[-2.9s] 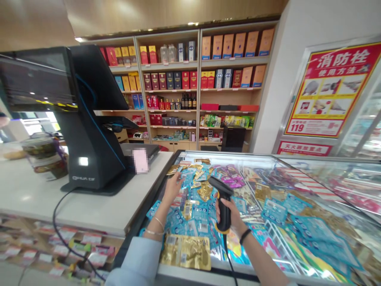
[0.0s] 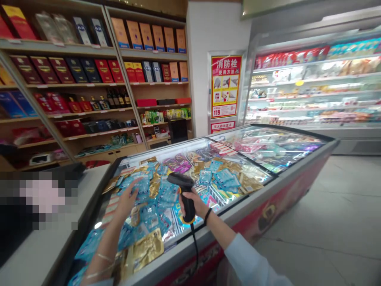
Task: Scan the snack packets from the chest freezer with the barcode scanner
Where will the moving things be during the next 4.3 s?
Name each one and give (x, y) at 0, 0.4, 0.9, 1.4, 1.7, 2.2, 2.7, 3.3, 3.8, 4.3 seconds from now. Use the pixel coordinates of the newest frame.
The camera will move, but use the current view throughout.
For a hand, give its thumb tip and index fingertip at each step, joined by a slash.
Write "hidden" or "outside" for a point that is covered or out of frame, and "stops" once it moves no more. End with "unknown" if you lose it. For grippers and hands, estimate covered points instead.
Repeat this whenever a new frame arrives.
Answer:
black and yellow barcode scanner: (186, 195) (234, 189) (257, 178) (256, 179) (255, 181) (230, 184) (184, 187) (170, 187) (171, 186) (168, 192)
blue snack packet: hidden (208, 175) (218, 182) (218, 183) (218, 182) hidden hidden hidden hidden hidden
blue snack packet: hidden hidden hidden hidden hidden hidden hidden (125, 195) (128, 192) (120, 186)
right hand: (183, 191)/(179, 192) (232, 185)/(226, 184) (257, 175)/(251, 175) (256, 177)/(251, 176) (257, 179)/(252, 179) (231, 183)/(224, 181) (183, 185)/(179, 186) (167, 186)/(166, 188) (168, 184)/(165, 186) (164, 191)/(161, 193)

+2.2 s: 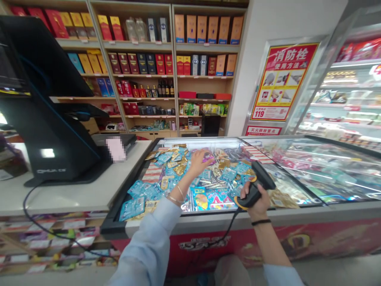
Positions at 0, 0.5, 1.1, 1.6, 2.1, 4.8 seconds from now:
black and yellow barcode scanner: (257, 186) (208, 173) (195, 171) (197, 169) (194, 173) hidden
blue snack packet: hidden hidden (159, 165) (163, 164) (158, 157) (160, 159)
left hand: (213, 160)/(209, 151) (165, 162)/(163, 159) (166, 167)/(164, 169) (170, 170)/(167, 162) (161, 160)/(157, 159) (165, 162)/(162, 160)
right hand: (258, 184)/(250, 181) (207, 171)/(204, 171) (193, 168)/(191, 170) (195, 167)/(191, 168) (191, 171)/(188, 172) unknown

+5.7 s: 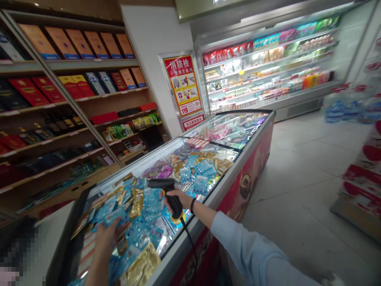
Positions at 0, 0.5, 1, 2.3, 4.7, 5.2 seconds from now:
black and yellow barcode scanner: (170, 196) (209, 167) (220, 159) (223, 161) (158, 198) (158, 198)
blue snack packet: (128, 202) (152, 178) (186, 172) (186, 175) hidden hidden
right hand: (166, 195)/(163, 198) (208, 164)/(202, 164) (221, 158)/(216, 158) (224, 158)/(219, 158) (154, 199)/(152, 202) (154, 197)/(150, 200)

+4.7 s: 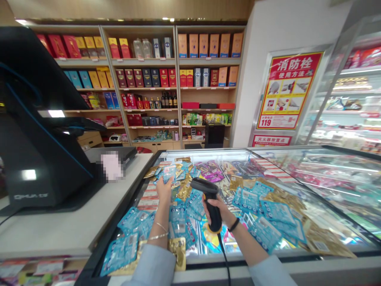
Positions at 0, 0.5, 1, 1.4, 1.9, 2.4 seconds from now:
black and yellow barcode scanner: (211, 202) (211, 202) (210, 202) (235, 206) (331, 219) (329, 219)
blue snack packet: hidden hidden (170, 177) (190, 180) (249, 198) (251, 201)
right hand: (207, 200)/(202, 200) (208, 198)/(202, 197) (209, 198)/(204, 198) (234, 202)/(227, 202) (335, 216)/(318, 210) (335, 220)/(321, 214)

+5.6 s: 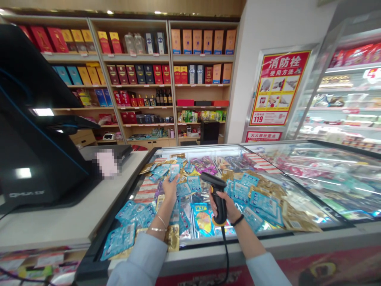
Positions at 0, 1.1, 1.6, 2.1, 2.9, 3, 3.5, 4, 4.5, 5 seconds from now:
black and yellow barcode scanner: (217, 196) (245, 197) (304, 193) (294, 204) (244, 194) (226, 199) (217, 205) (202, 196) (197, 202) (199, 200)
blue snack packet: (174, 172) (206, 182) (239, 193) (239, 196) hidden hidden hidden hidden hidden hidden
blue snack packet: hidden hidden hidden hidden (180, 191) (183, 189) (180, 180) (178, 174) (172, 172) (173, 172)
left hand: (179, 175)/(176, 175) (211, 188)/(207, 181) (241, 179)/(240, 171) (238, 188)/(240, 184) (185, 185)/(182, 180) (183, 193)/(179, 183) (179, 182)/(175, 179) (180, 176)/(178, 173) (174, 173)/(173, 169) (175, 175)/(174, 172)
right hand: (216, 192)/(210, 193) (245, 192)/(237, 191) (306, 189)/(294, 186) (295, 200)/(286, 198) (244, 192)/(237, 189) (225, 195)/(220, 194) (214, 198)/(209, 198) (200, 191)/(196, 192) (195, 196)/(190, 197) (197, 194)/(192, 195)

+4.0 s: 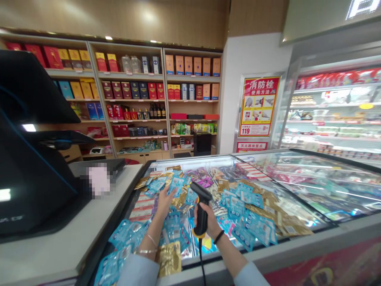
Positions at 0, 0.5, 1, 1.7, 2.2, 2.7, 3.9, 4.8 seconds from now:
black and yellow barcode scanner: (202, 207) (197, 214) (199, 212) (199, 213) (232, 207) (292, 208) (286, 214) (203, 209)
blue snack packet: (176, 187) (170, 185) (171, 185) (172, 187) (202, 189) (236, 205) hidden hidden
blue snack packet: hidden hidden hidden hidden hidden (195, 196) (193, 195) (175, 185)
left hand: (178, 188)/(176, 186) (172, 185)/(170, 182) (173, 188)/(171, 185) (172, 188)/(170, 186) (199, 195)/(198, 191) (237, 193)/(233, 185) (195, 199)/(189, 195) (176, 187)/(174, 187)
right hand: (199, 202)/(195, 204) (195, 208)/(191, 210) (197, 205)/(192, 207) (197, 207)/(192, 208) (233, 204)/(225, 202) (294, 205)/(284, 202) (286, 213)/(277, 209) (201, 203)/(199, 210)

